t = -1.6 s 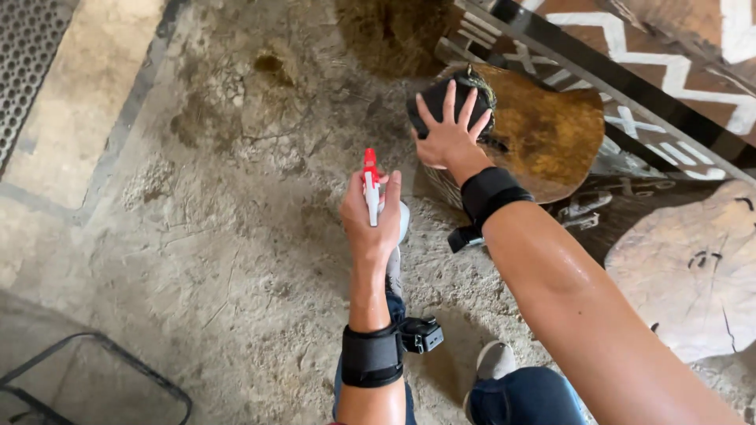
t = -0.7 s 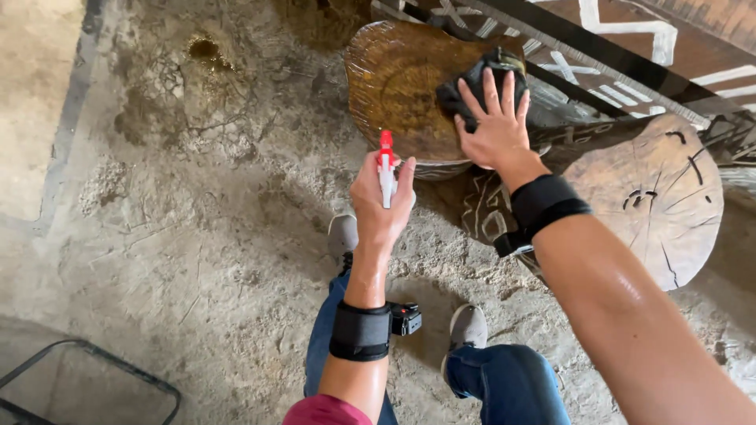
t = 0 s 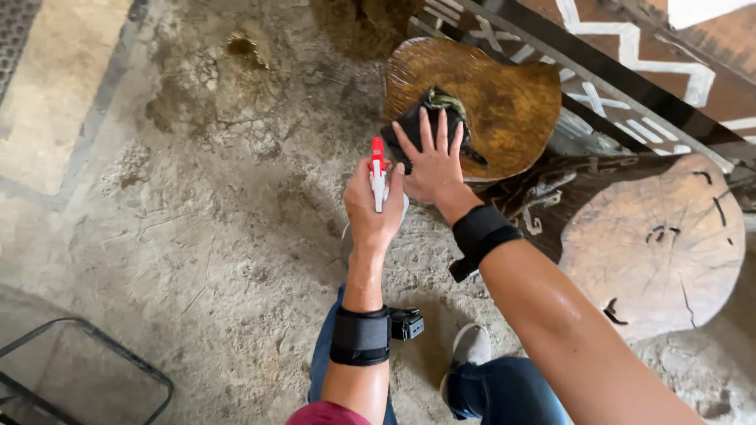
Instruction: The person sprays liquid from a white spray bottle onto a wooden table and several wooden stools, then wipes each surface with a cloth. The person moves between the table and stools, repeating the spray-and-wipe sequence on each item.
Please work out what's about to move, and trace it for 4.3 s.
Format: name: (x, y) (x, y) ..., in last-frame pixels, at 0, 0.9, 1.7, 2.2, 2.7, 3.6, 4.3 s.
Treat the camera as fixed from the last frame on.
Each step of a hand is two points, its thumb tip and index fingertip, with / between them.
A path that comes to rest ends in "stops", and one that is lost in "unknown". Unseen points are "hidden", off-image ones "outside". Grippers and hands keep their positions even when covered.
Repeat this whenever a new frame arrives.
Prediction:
white spray bottle with red nozzle: (380, 183) (549, 401) hidden hidden hidden hidden outside
black cloth: (430, 128) (564, 274) outside outside hidden outside outside
left hand: (400, 167)/(387, 169) (578, 381)/(565, 335) unknown
right hand: (397, 167)/(396, 123) (608, 271)/(557, 251) unknown

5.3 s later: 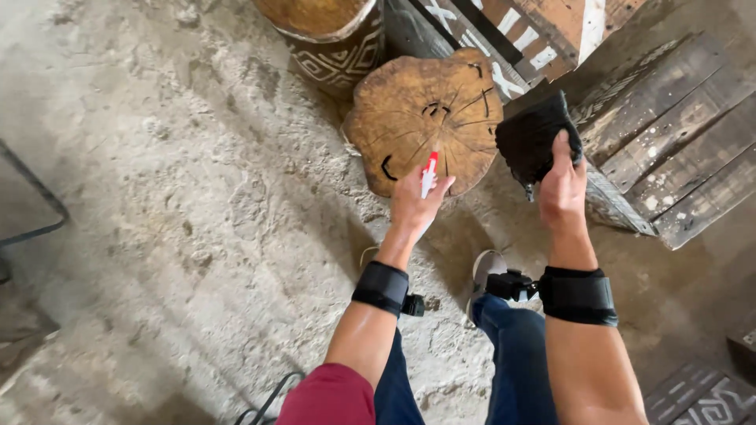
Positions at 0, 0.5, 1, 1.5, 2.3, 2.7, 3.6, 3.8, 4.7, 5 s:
white spray bottle with red nozzle: (429, 179) (406, 184) (365, 176) (337, 160) (352, 169) (346, 181) (323, 186) (338, 185) (334, 194) (317, 200)
black cloth: (535, 139) (512, 108) (461, 110) (474, 74) (414, 75) (481, 87) (368, 103) (380, 122) (448, 130) (392, 116)
left hand: (452, 179)/(432, 182) (430, 176)/(414, 187) (388, 159)/(372, 160) (355, 137)/(341, 138) (366, 147)/(355, 149) (360, 157)/(347, 159) (336, 167)/(325, 168) (353, 165)/(340, 165) (345, 174)/(333, 174) (325, 180)/(318, 182)
right hand: (564, 134)/(544, 128) (525, 100)/(528, 97) (429, 121)/(459, 90) (440, 62)/(474, 42) (395, 96)/(394, 62) (457, 100)/(476, 70) (349, 138)/(341, 110) (368, 155)/(358, 129) (415, 146)/(427, 112) (367, 141)/(368, 107)

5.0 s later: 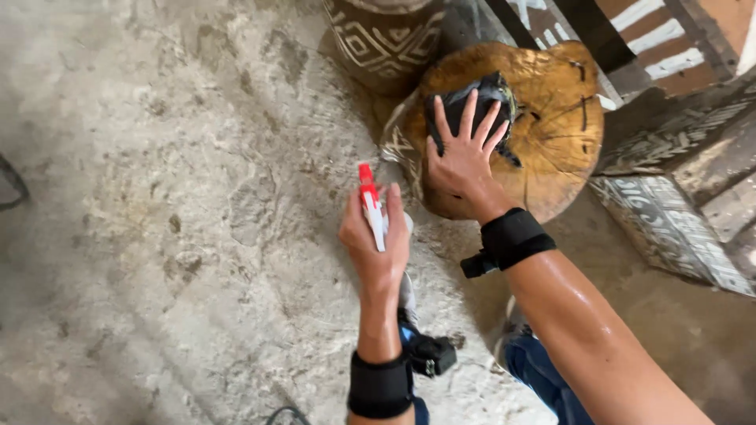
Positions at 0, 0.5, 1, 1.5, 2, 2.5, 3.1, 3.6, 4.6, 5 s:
white spray bottle with red nozzle: (376, 215) (408, 227) (462, 248) (446, 251) (416, 255) (475, 255) (482, 260) (565, 370) hidden hidden
black cloth: (469, 113) (447, 138) (548, 126) (549, 169) (452, 168) (504, 195) (591, 130) (571, 228) hidden hidden
left hand: (393, 188)/(378, 190) (426, 203)/(413, 203) (485, 226)/(466, 222) (466, 227)/(447, 223) (433, 233)/(417, 230) (494, 232)/(478, 229) (502, 241)/(488, 238) (606, 358)/(577, 337) unknown
right hand: (429, 142)/(438, 99) (421, 184)/(412, 148) (518, 161)/(518, 122) (506, 191)/(523, 153) (424, 210)/(415, 179) (494, 232)/(480, 206) (570, 161)/(576, 132) (609, 250)/(607, 218) unknown

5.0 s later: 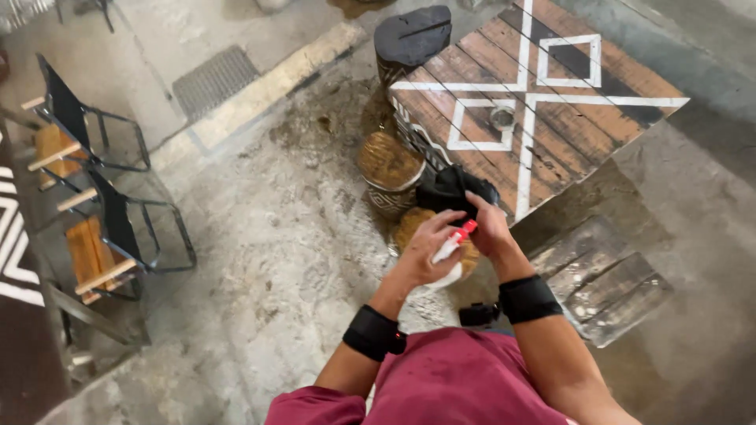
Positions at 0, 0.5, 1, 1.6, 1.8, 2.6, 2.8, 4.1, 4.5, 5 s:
white spray bottle with red nozzle: (449, 250) (509, 217) (495, 211) (482, 217) (488, 214) (578, 181) (575, 174) (542, 121) (541, 119) (533, 124)
black cloth: (456, 192) (535, 174) (570, 168) (582, 175) (580, 175) (623, 143) (621, 134) (598, 125) (592, 118) (573, 108)
left hand: (461, 252)/(464, 232) (520, 206)/(517, 197) (507, 199)/(502, 191) (496, 206)/(489, 198) (501, 204)/(496, 197) (588, 169)/(582, 164) (586, 161)/(579, 156) (553, 115)/(548, 107) (551, 112)/(544, 107) (540, 114)/(534, 112)
right hand: (469, 193)/(459, 197) (543, 167)/(528, 167) (584, 160)/(569, 152) (601, 167)/(586, 158) (595, 168)/(579, 155) (639, 133)/(620, 131) (635, 125)/(613, 123) (610, 113)/(595, 109) (603, 108)/(589, 108) (578, 97)/(564, 96)

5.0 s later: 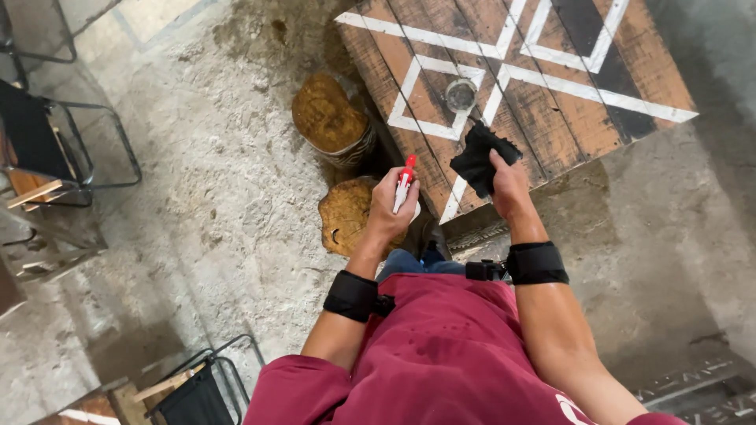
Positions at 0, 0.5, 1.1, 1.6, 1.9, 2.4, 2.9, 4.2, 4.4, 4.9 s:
white spray bottle with red nozzle: (405, 192) (403, 187) (407, 172) (423, 168) (428, 166) (407, 168) (400, 186) (397, 163) (396, 146) (402, 157)
black cloth: (483, 157) (471, 162) (462, 175) (471, 159) (467, 138) (441, 121) (442, 95) (410, 101) (428, 88) (442, 88)
round glass ashtray: (461, 96) (461, 96) (461, 96) (461, 96) (461, 96) (461, 96) (469, 82) (477, 73) stops
left hand: (417, 182)/(412, 176) (414, 175)/(407, 173) (418, 161)/(409, 156) (435, 151)/(423, 158) (440, 150)/(429, 159) (416, 154)/(410, 158) (408, 175)/(401, 174) (406, 150)/(397, 150) (407, 133)/(397, 131) (411, 145)/(403, 143)
right hand: (491, 147)/(480, 137) (480, 154)/(471, 148) (473, 173)/(472, 169) (479, 158)/(475, 149) (469, 137)/(463, 128) (424, 141)/(428, 117) (425, 110)/(436, 87) (406, 126)/(396, 106) (421, 109)/(414, 89) (426, 111)/(427, 90)

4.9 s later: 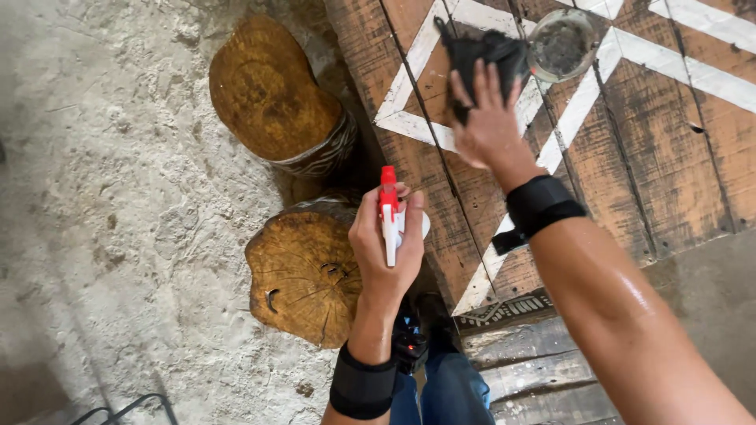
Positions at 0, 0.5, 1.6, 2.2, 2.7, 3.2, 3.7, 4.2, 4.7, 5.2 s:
white spray bottle with red nozzle: (395, 221) (424, 239) (463, 239) (472, 233) (471, 218) (469, 222) (458, 297) (426, 306) (475, 338) (462, 347)
black cloth: (484, 68) (440, 132) (540, 125) (537, 127) (540, 127) (533, 121) (526, 108) (430, 121) (469, 131) (531, 110)
left hand: (419, 196)/(400, 188) (451, 216)/(431, 209) (484, 224)/(464, 208) (493, 220)/(472, 200) (491, 204)/(469, 188) (489, 203)/(460, 199) (471, 273)/(451, 264) (438, 281)/(417, 273) (486, 315)/(461, 308) (479, 326)/(460, 322)
right hand: (446, 111)/(454, 70) (430, 186)/(424, 145) (499, 165)/(515, 124) (495, 164)/(515, 126) (497, 166)/(518, 127) (495, 167)/(511, 123) (490, 156)/(499, 107) (406, 164)/(401, 124) (486, 181)/(464, 138) (508, 158)/(517, 111)

